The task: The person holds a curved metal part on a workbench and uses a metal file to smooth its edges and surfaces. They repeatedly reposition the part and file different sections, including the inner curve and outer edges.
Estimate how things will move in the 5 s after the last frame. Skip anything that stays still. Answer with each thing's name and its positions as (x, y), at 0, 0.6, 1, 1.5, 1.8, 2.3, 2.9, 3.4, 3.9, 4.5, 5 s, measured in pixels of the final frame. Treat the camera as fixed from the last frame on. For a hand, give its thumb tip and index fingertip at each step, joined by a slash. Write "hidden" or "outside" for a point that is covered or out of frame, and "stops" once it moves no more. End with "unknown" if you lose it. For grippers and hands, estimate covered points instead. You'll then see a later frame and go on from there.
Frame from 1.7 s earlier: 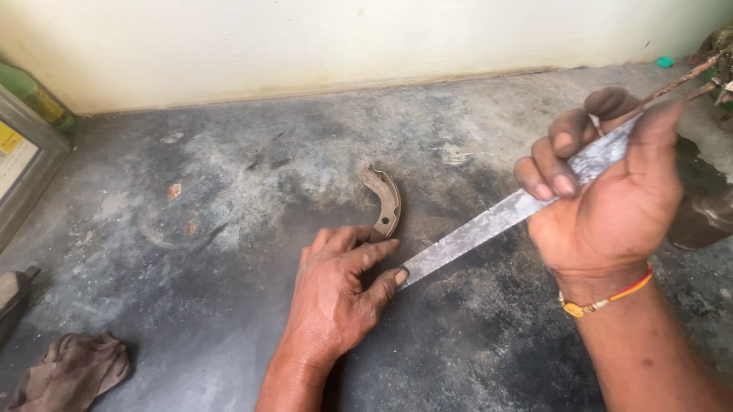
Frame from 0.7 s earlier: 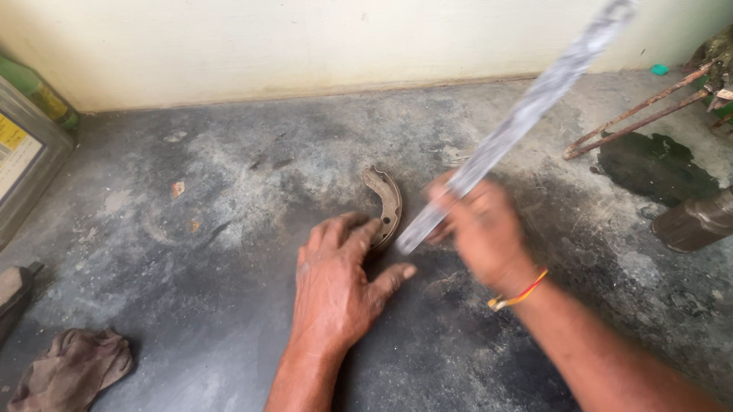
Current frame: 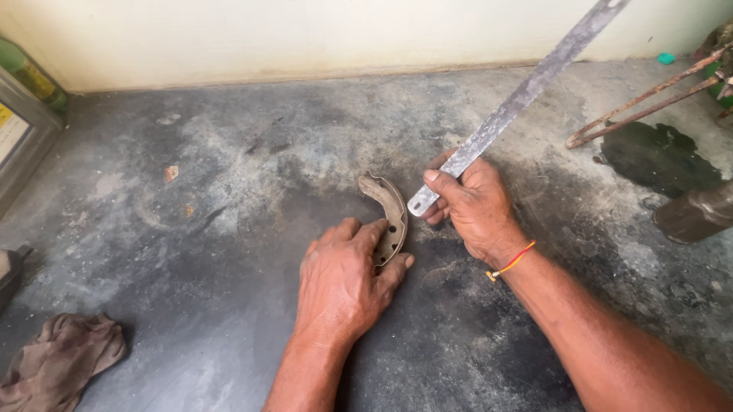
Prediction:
long flat hacksaw blade: (518, 103) (509, 103) (489, 102) (471, 104) (484, 100) (491, 92) (506, 96) (520, 97) (540, 99) (530, 110) (520, 116)
right hand: (430, 173)/(430, 170) (418, 181)/(426, 168) (415, 184)/(420, 178) (412, 188)/(417, 179) (413, 186)/(418, 176) (406, 192)/(410, 188) (407, 198)/(405, 196) (406, 200)/(402, 198) (411, 198)/(410, 193) (414, 204)/(413, 198) (412, 212)/(408, 207)

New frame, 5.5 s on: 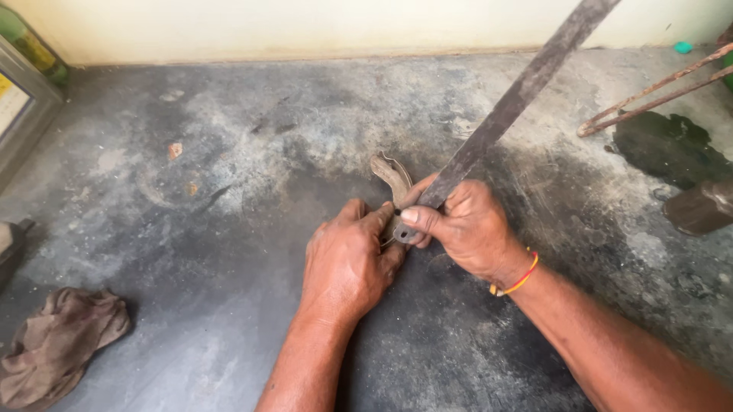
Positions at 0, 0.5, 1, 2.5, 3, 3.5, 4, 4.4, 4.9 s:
curved metal brake shoe: (401, 197) (403, 199) (394, 192) (389, 188) (388, 187) (397, 187) (400, 183) (400, 182) (384, 182)
long flat hacksaw blade: (514, 102) (536, 97) (512, 107) (492, 112) (506, 110) (528, 105) (531, 102) (534, 92) (540, 101)
left hand: (398, 251)/(387, 204) (397, 261)/(386, 201) (392, 254)/(383, 206) (387, 252)/(383, 203) (392, 256)/(383, 205) (391, 255)/(394, 216) (399, 254)/(401, 215) stops
right hand: (410, 206)/(407, 200) (423, 186)/(422, 181) (413, 190)/(411, 185) (391, 211)/(389, 205) (392, 209)/(392, 204) (431, 175)/(431, 167) (429, 168)/(428, 164) (426, 171)/(427, 167) (416, 178)/(417, 175)

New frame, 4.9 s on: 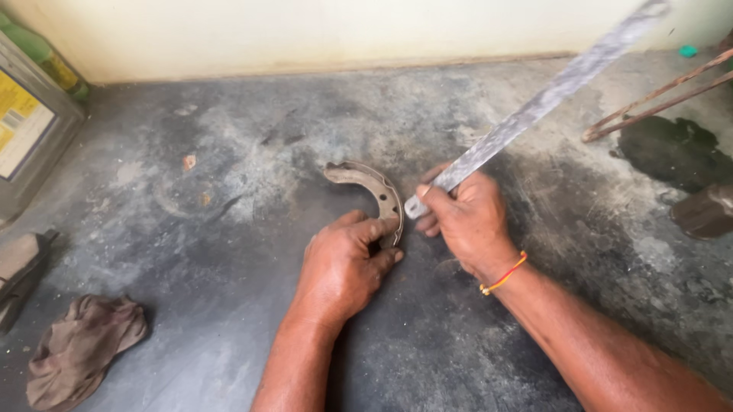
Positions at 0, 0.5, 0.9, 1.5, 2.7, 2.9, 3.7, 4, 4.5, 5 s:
long flat hacksaw blade: (536, 109) (522, 112) (516, 108) (502, 122) (508, 117) (494, 122) (505, 122) (493, 127) (472, 128) (484, 122)
right hand: (416, 187)/(418, 184) (419, 183)/(420, 179) (417, 189)/(418, 183) (406, 212)/(407, 208) (413, 205)/(412, 200) (409, 210)/(407, 207) (411, 209)/(407, 203) (404, 221)/(401, 215) (407, 211)/(402, 205) (403, 204)/(399, 204)

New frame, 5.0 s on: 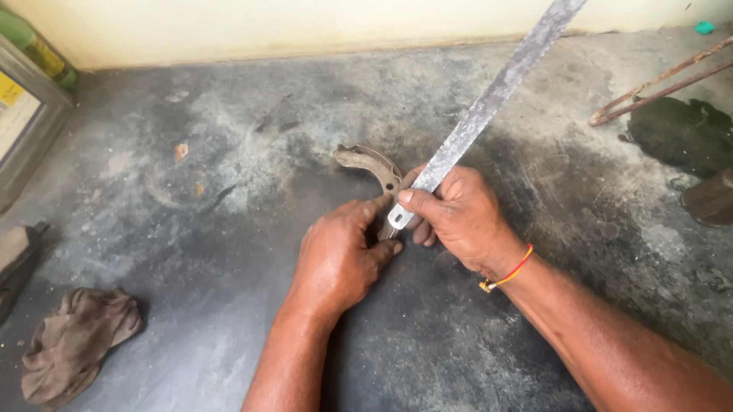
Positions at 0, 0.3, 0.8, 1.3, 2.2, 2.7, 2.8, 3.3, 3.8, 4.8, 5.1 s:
long flat hacksaw blade: (490, 104) (470, 113) (529, 94) (487, 102) (516, 88) (479, 101) (505, 92) (482, 100) (523, 88) (491, 103) (490, 108)
left hand: (396, 253)/(390, 199) (396, 250)/(389, 193) (399, 248)/(389, 192) (398, 249)/(388, 191) (396, 250)/(383, 199) (394, 246)/(382, 198) (394, 250)/(382, 200) (392, 244)/(384, 198) (404, 247)/(386, 196) (398, 242)/(400, 209) (390, 243)/(399, 208)
right hand: (405, 192)/(401, 191) (406, 196)/(400, 196) (423, 170)/(419, 166) (411, 182)/(405, 181) (417, 177)/(411, 175) (405, 192)/(401, 187) (410, 180)/(406, 176) (402, 202)/(399, 196) (429, 169)/(427, 166) (409, 193)/(411, 191) (402, 201)/(404, 196)

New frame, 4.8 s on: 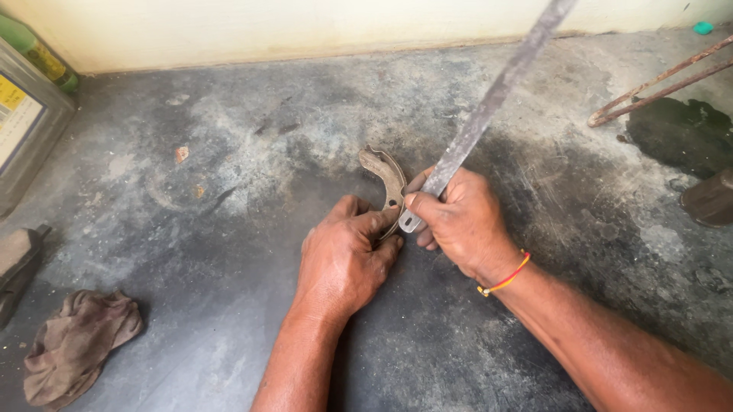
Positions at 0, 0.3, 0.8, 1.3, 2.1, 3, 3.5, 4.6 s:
long flat hacksaw blade: (490, 105) (489, 110) (483, 112) (506, 104) (491, 110) (473, 110) (501, 102) (543, 106)
right hand: (409, 195)/(411, 193) (402, 203)/(404, 198) (405, 198)/(406, 194) (415, 190)/(418, 183) (408, 191)/(409, 187) (395, 204)/(395, 201) (412, 185)/(413, 184) (433, 177)/(430, 176)

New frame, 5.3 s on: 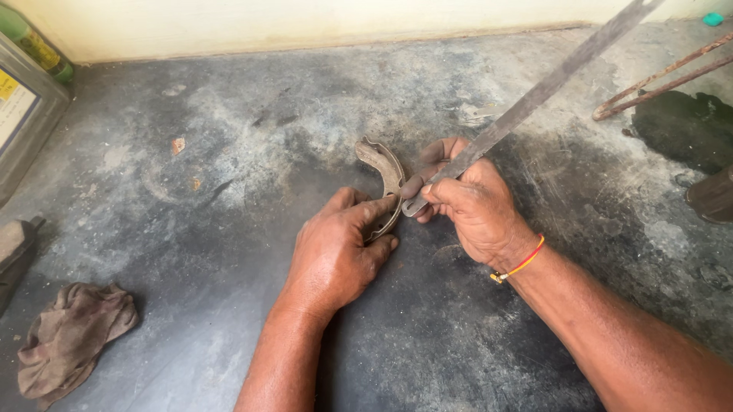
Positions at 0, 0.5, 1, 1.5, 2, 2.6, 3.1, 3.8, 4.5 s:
long flat hacksaw blade: (536, 97) (536, 105) (543, 105) (547, 102) (528, 117) (524, 112) (544, 101) (521, 112) (520, 108)
left hand: (395, 246)/(397, 195) (397, 239)/(389, 194) (395, 234)/(386, 193) (394, 233)/(384, 192) (387, 232)/(380, 192) stops
right hand: (431, 188)/(425, 157) (429, 187)/(427, 164) (425, 183)/(428, 167) (423, 184)/(427, 172) (398, 208)/(403, 193) (404, 199)/(409, 188) (418, 186)/(424, 175) (404, 191)/(411, 183) (397, 189)/(405, 185)

